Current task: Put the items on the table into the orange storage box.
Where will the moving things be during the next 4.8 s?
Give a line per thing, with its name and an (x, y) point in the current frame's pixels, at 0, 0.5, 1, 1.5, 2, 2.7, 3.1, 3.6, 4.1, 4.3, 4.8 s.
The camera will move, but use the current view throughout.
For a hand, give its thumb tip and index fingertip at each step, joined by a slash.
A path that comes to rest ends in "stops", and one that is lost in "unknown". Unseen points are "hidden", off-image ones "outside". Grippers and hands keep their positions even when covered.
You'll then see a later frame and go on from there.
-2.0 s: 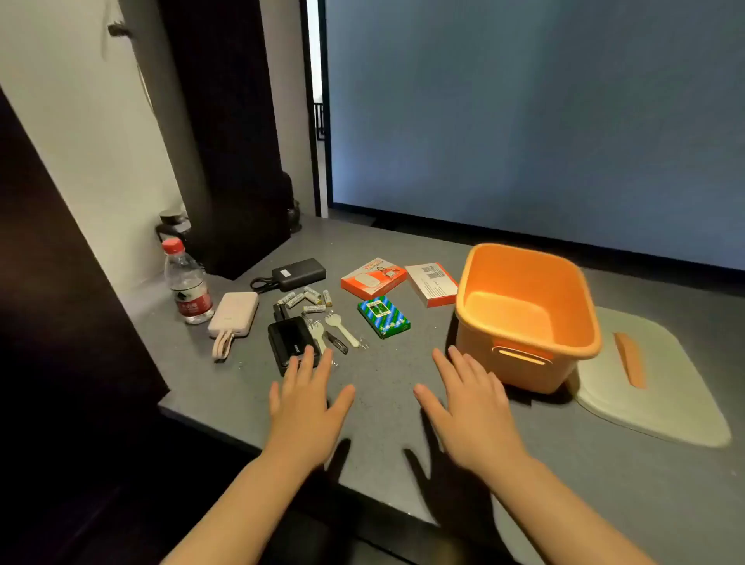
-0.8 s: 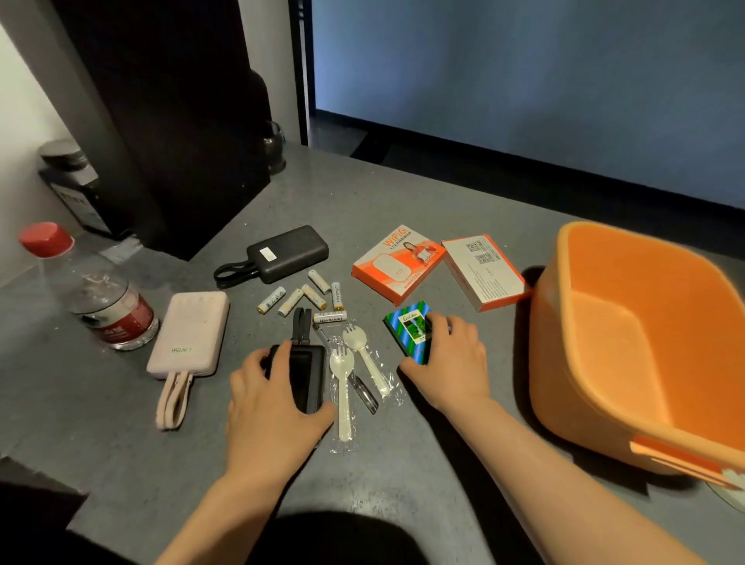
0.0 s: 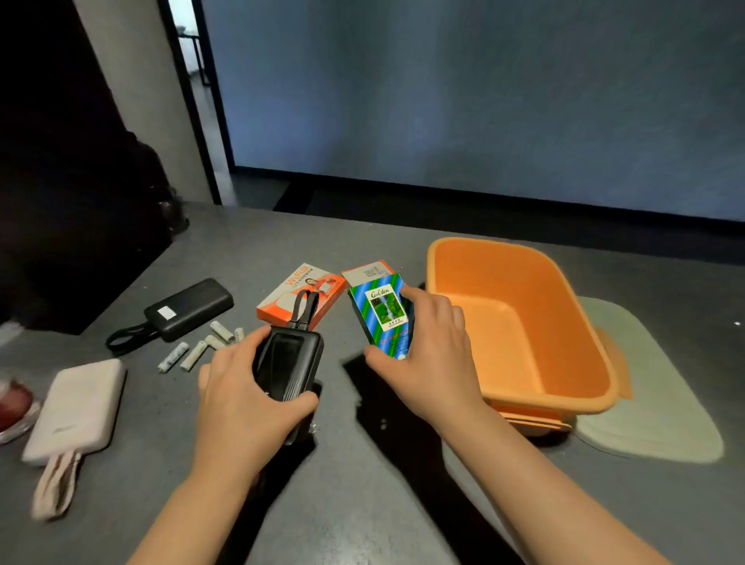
green and blue striped card box: (382, 315) (503, 308) (489, 316) (502, 352) (490, 348) stops
glossy black power bank: (287, 366) (397, 314) (399, 293) (427, 301) (471, 302) (517, 311) (522, 359) (523, 379) (522, 372) stops
wrapped white plastic fork: (251, 417) (251, 417) (251, 417) (251, 417) (251, 417) (251, 417) (251, 417) (251, 417) (251, 417) (258, 429) (220, 433)
left hand: (308, 396)/(270, 325) (423, 342)/(393, 269) (421, 317)/(400, 250) (452, 331)/(425, 257) (499, 333)/(474, 259) (534, 348)/(511, 312) (480, 366)/(457, 306) (469, 355)/(447, 306) (264, 434)/(251, 406) (262, 449)/(245, 416) (209, 466)/(199, 429)
right hand: (370, 346)/(398, 284) (484, 328)/(520, 289) (470, 330)/(504, 302) (481, 370)/(519, 334) (525, 273)/(491, 287) (494, 299)/(523, 294) (495, 355)/(534, 331) (490, 376)/(528, 351) (450, 303)/(473, 262) (303, 355)/(297, 323) (296, 405)/(298, 402)

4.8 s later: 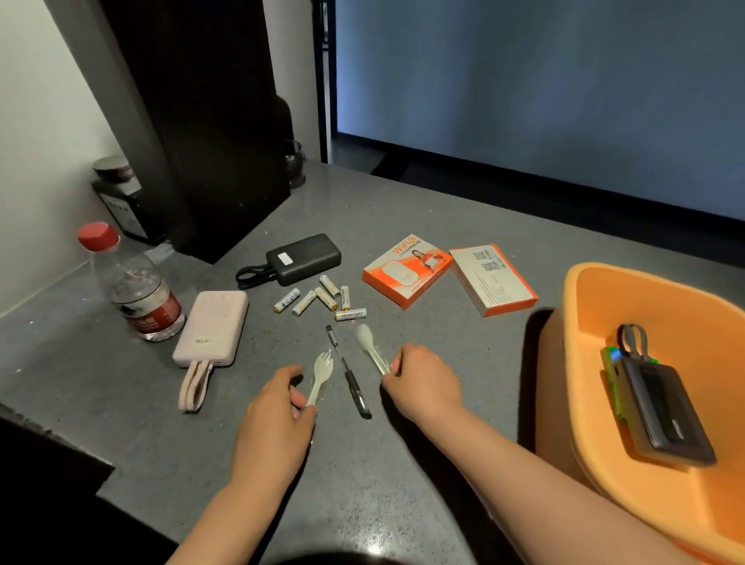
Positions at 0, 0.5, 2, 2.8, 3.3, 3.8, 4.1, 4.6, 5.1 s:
wrapped white plastic fork: (319, 380) (497, 307) (674, 381) hidden hidden hidden hidden hidden (674, 399)
wrapped white plastic fork: (372, 351) (626, 280) (682, 379) hidden hidden hidden hidden hidden (677, 400)
white AA battery: (286, 299) (286, 299) (286, 299) (286, 299) (292, 306) (298, 313) (302, 317) (309, 314) (408, 276)
white AA battery: (304, 302) (304, 302) (304, 302) (304, 302) (305, 300) (305, 306) (308, 309) (317, 309) (424, 271)
white AA battery: (350, 313) (350, 313) (350, 313) (351, 332) (365, 321) (354, 295) (352, 300) (352, 305) (495, 274)
white AA battery: (345, 297) (345, 297) (345, 297) (345, 297) (345, 297) (344, 298) (343, 299) (343, 304) (483, 265)
left hand: (310, 407)/(306, 372) (497, 338)/(503, 303) (596, 371)/(604, 346) (298, 335)/(298, 312) (308, 300)/(306, 281) (309, 321)/(316, 282) (301, 330)/(319, 282) (324, 324)/(323, 293) (429, 298)/(428, 259)
right hand: (392, 372)/(394, 370) (628, 326)/(650, 330) (675, 383)/(694, 387) (349, 333)/(341, 308) (361, 320)/(364, 311) (341, 297)/(353, 278) (338, 319)/(338, 281) (334, 320)/(342, 291) (462, 288)/(484, 244)

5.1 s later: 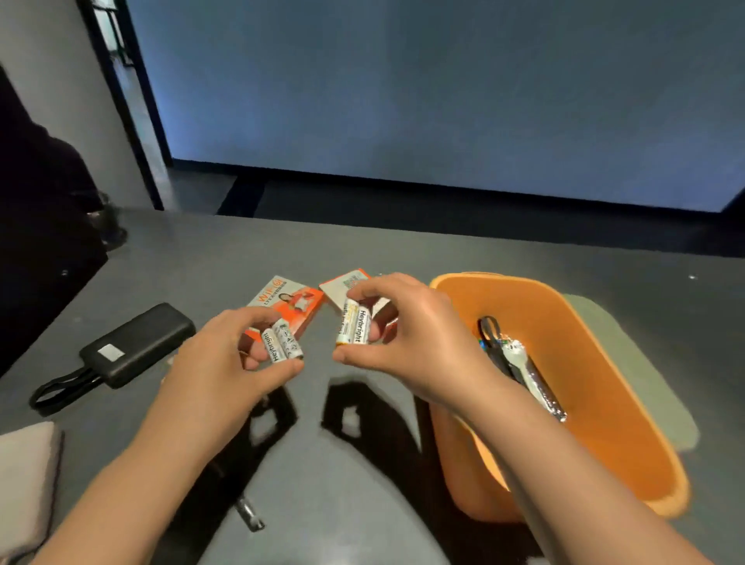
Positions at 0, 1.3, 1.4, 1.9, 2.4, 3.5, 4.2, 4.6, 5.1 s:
white AA battery: (274, 346) (477, 325) (492, 328) hidden hidden hidden (477, 365) stops
white AA battery: (287, 340) (485, 324) (493, 329) hidden hidden hidden hidden hidden hidden
white AA battery: (362, 325) (462, 358) stops
white AA battery: (347, 323) (456, 355) stops
white AA battery: (185, 386) (185, 386) (185, 386) (185, 386) (185, 386) (175, 388) (302, 336) (442, 330) (475, 315)
white AA battery: (185, 368) (185, 368) (185, 368) (185, 368) (185, 368) (185, 366) (424, 294) (473, 356) (456, 352)
left hand: (301, 367)/(289, 325) (501, 344)/(495, 299) (502, 346)/(498, 312) (467, 358)/(473, 333) (414, 354)/(416, 339) (196, 395)/(171, 365) (317, 357)/(301, 319) (446, 349)/(435, 315) (472, 336)/(468, 298)
right hand: (332, 354)/(344, 297) (519, 337)/(517, 300) (548, 331)/(547, 299) (554, 339)/(551, 320) (474, 353)/(471, 326) (185, 379)/(162, 356) (413, 325)/(416, 277) (468, 374)/(467, 339) (450, 364)/(449, 323)

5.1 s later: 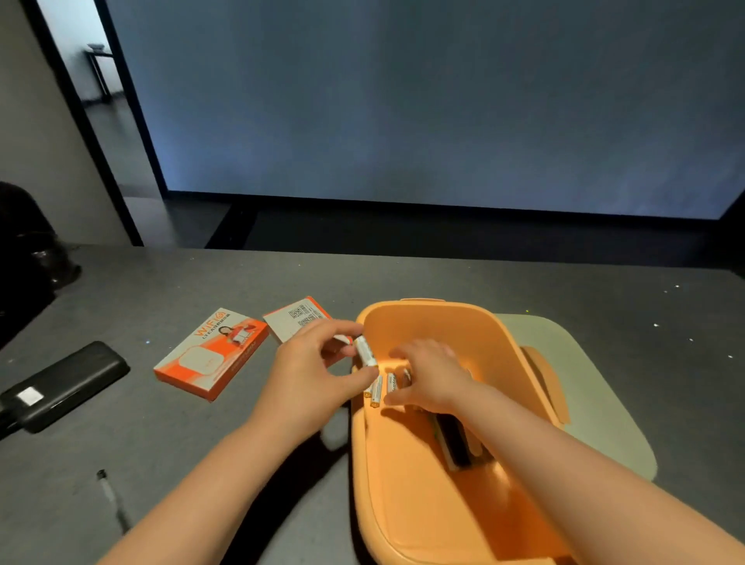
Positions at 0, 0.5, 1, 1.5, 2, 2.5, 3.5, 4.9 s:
white AA battery: (364, 352) (422, 365) (414, 374) hidden hidden hidden hidden hidden
orange and white WiFi box with picture: (212, 352) (212, 352) (212, 352) (212, 352) (223, 344) (225, 322) (319, 361) (413, 395)
orange and white box with QR codes: (298, 320) (298, 320) (298, 320) (298, 320) (297, 332) (296, 271) (403, 398) (403, 457)
left hand: (378, 372)/(371, 332) (418, 384)/(428, 355) (423, 341)/(429, 328) (208, 376)/(208, 350) (239, 355)/(220, 325) (243, 341)/(207, 299) (350, 397)/(303, 332) (387, 398)/(358, 353)
right hand: (383, 398)/(388, 353) (460, 384)/(468, 336) (455, 378)/(463, 338) (286, 348)/(284, 314) (283, 359)/(314, 311) (278, 293)/(317, 241) (377, 415)/(423, 364) (440, 366)/(449, 378)

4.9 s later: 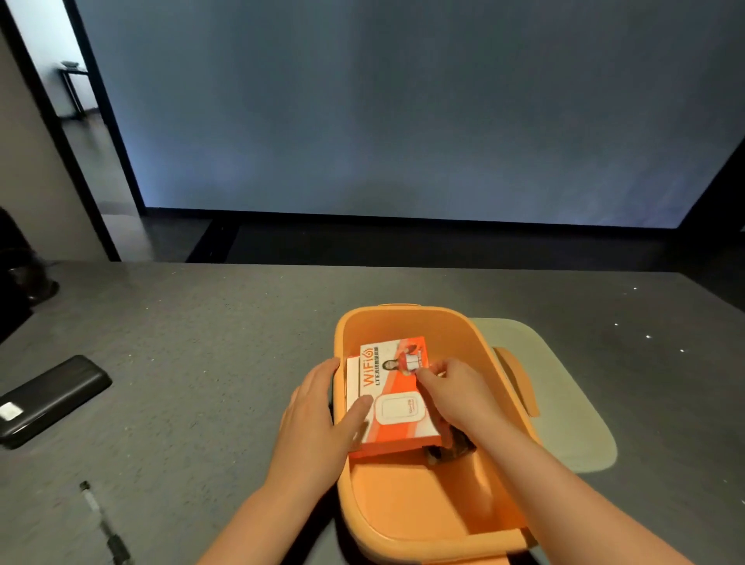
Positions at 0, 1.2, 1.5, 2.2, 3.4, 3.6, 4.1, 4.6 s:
glossy black power bank: (452, 445) (427, 418) (432, 414) (446, 417) stops
orange and white WiFi box with picture: (392, 393) (386, 389) (389, 397) (383, 396) hidden hidden (389, 408) (389, 408)
black and clear pen: (105, 524) (105, 524) (105, 524) (105, 524) (105, 524) (35, 544) (99, 485) (343, 398)
pink power bank: outside outside outside outside outside outside (34, 524) (193, 438)
left hand: (367, 395)/(339, 355) (369, 390)/(349, 349) (367, 391)/(349, 350) (363, 391)/(345, 349) outside outside (58, 554)/outside (220, 463)/(177, 413)
right hand: (417, 365)/(426, 376) (432, 473)/(415, 356) (432, 467)/(429, 355) (393, 446)/(381, 365) (72, 551)/(87, 510) (81, 545)/(103, 520) (154, 487)/(158, 493) (338, 382)/(344, 387)

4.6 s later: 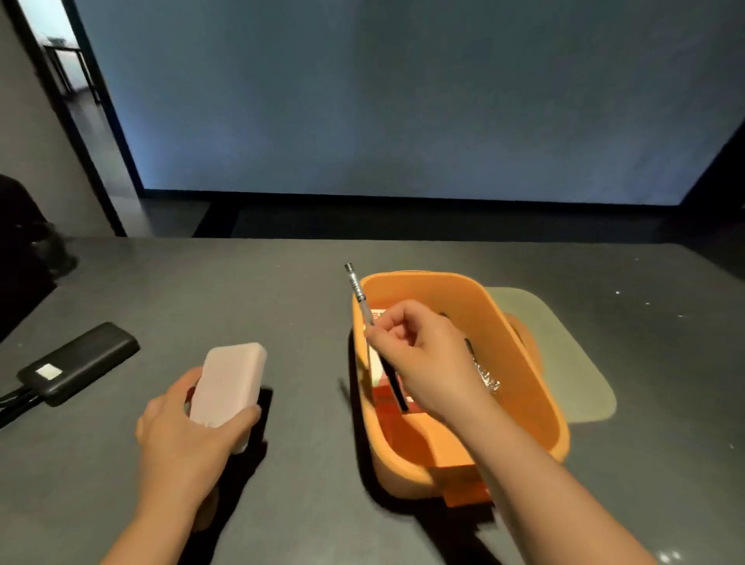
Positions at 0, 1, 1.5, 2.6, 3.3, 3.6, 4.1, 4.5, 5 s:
black and clear pen: (376, 338) (436, 343) (446, 332) hidden hidden hidden hidden hidden (446, 340)
pink power bank: (227, 390) (403, 296) (421, 319) (398, 335) stops
black power bank with white sticker: (79, 362) (79, 362) (79, 362) (79, 362) (87, 367) (103, 382) (201, 307) (439, 305) (464, 409)
left hand: (255, 410)/(212, 366) (432, 324)/(388, 267) (442, 332)/(404, 301) (237, 364)/(220, 343) (39, 469)/(21, 443) (49, 458)/(32, 431) (180, 399)/(171, 371) (358, 358)/(357, 326) (383, 366)/(379, 341)
right hand: (366, 330)/(372, 335) (439, 305)/(438, 316) (455, 318)/(445, 322) (310, 307)/(310, 264) (83, 384)/(42, 344) (102, 394)/(75, 363) (145, 325)/(207, 280) (408, 305)/(458, 280) (462, 445)/(451, 378)

